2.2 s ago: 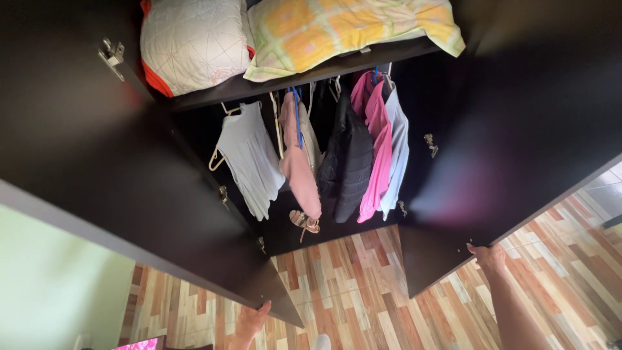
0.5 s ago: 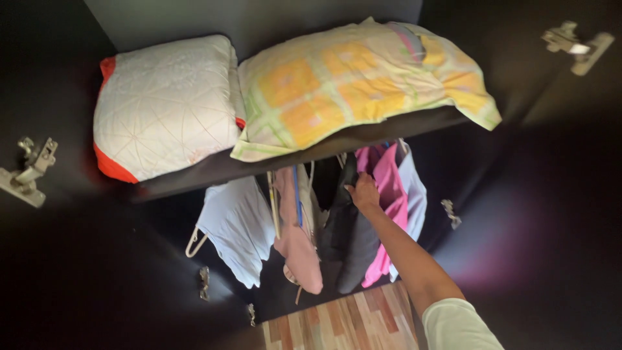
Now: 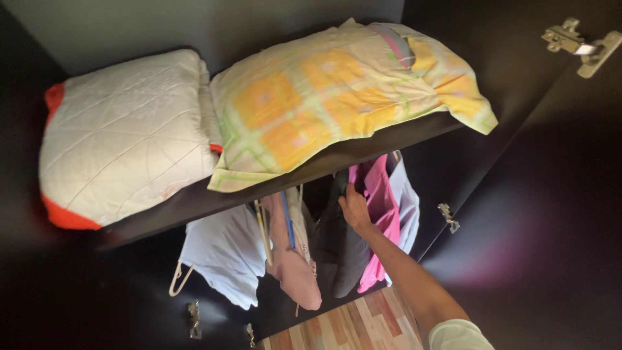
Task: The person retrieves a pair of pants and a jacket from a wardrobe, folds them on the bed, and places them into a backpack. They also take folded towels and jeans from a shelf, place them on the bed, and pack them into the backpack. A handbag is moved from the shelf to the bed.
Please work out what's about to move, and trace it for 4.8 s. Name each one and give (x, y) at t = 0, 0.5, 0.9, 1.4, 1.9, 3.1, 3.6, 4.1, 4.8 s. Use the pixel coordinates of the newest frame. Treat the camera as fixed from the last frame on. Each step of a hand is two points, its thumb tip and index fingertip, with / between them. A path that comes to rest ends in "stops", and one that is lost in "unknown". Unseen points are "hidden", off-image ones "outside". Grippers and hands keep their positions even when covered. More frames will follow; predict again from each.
black quilted jacket: (344, 238) (341, 234) (376, 285) outside outside outside (347, 342) (336, 323) (361, 349)
white plastic hanger: (332, 181) (335, 184) (372, 234) outside outside (470, 335) (368, 203) (366, 182) (371, 175)
right hand: (342, 197)/(346, 194) (345, 228)/(351, 226) (388, 292)/(395, 287) outside outside outside (398, 224)/(393, 222) (383, 196)/(367, 199) (407, 263)/(378, 267)

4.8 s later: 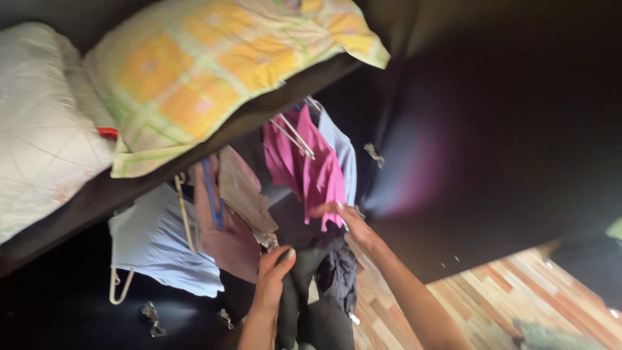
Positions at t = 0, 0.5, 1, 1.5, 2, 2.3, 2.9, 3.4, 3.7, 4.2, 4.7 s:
black quilted jacket: (319, 292) (390, 339) outside outside outside outside outside outside outside hidden outside
left hand: (291, 253)/(291, 247) (363, 265)/(355, 258) (512, 324)/(506, 316) outside outside outside outside outside outside outside unknown
right hand: (338, 203)/(315, 215) (427, 306)/(427, 293) outside outside outside outside unknown

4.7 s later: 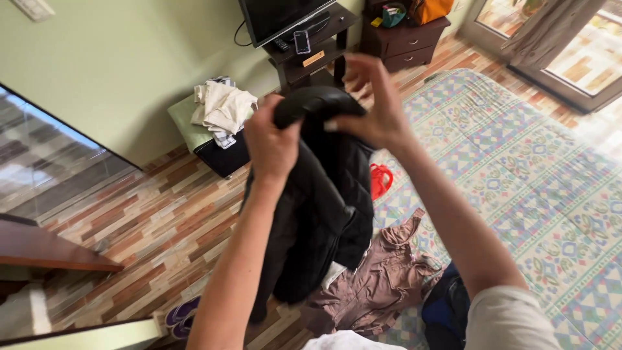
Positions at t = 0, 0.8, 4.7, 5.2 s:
black quilted jacket: (309, 199) (245, 213) hidden hidden
left hand: (301, 110)/(296, 113) (172, 158)/(164, 167) unknown
right hand: (325, 128)/(349, 60) (308, 134)/(309, 131) outside outside/(54, 339)

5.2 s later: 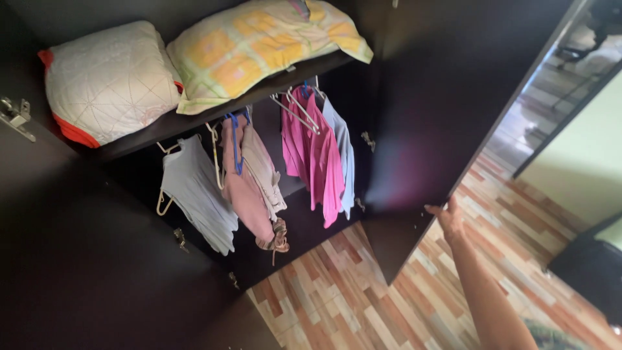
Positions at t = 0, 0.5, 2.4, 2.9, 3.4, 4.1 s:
dark wardrobe door with KIA lettering: (87, 262) (144, 207) (191, 133) stops
plain dark wardrobe door: (447, 126) (445, 110) (272, 180) stops
short dark cabinet door: hidden (28, 232) (28, 232) outside outside outside
right hand: (426, 205)/(443, 190) (415, 229)/(414, 216) (320, 251)/(323, 244) unknown

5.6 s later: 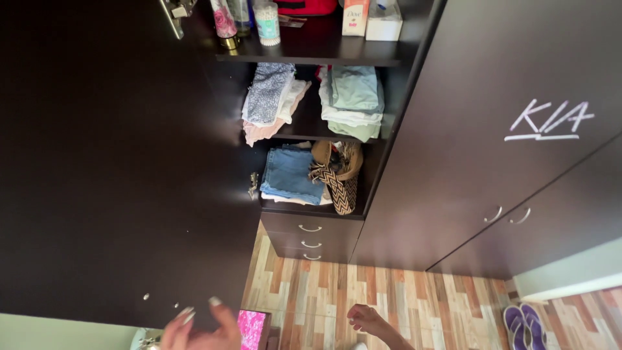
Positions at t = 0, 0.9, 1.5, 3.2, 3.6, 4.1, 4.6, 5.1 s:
stack of folded grey, white and pink clothes: (270, 99) (270, 99) (270, 99) (291, 125) (312, 163) (338, 185) (351, 197) (355, 198)
left hand: (209, 301)/(185, 319) (299, 184)/(299, 179) (273, 137)/(276, 125) (282, 116)/(276, 123) (301, 167)/(293, 163) (329, 186)/(315, 179) (362, 194)/(330, 167) (356, 196)/(331, 167)
right hand: (351, 317)/(349, 318) (370, 277)/(366, 278) (331, 215)/(321, 206) (320, 117)/(312, 119) (316, 155)/(305, 155) unknown

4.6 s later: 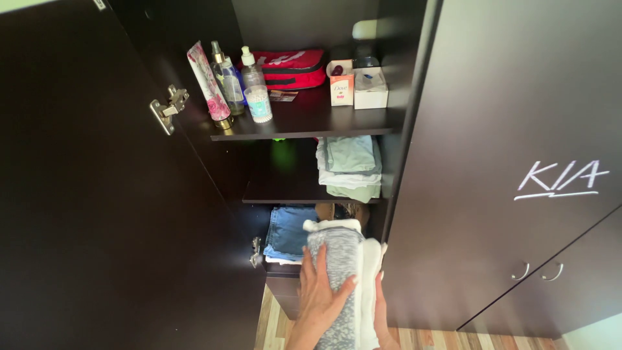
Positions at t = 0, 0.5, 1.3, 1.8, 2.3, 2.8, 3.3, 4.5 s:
stack of folded grey, white and pink clothes: (342, 284) (348, 283) (362, 289) (363, 287) (455, 302) (538, 349) outside hidden
left hand: (357, 275)/(321, 242) (348, 281)/(322, 243) (349, 290)/(324, 245) (344, 285)/(328, 255) (453, 321)/(434, 252) outside/(512, 288) outside outside
right hand: (378, 313)/(345, 303) (365, 280)/(358, 263) (385, 292)/(380, 281) (409, 295)/(394, 281) (465, 326)/(458, 310) outside outside unknown

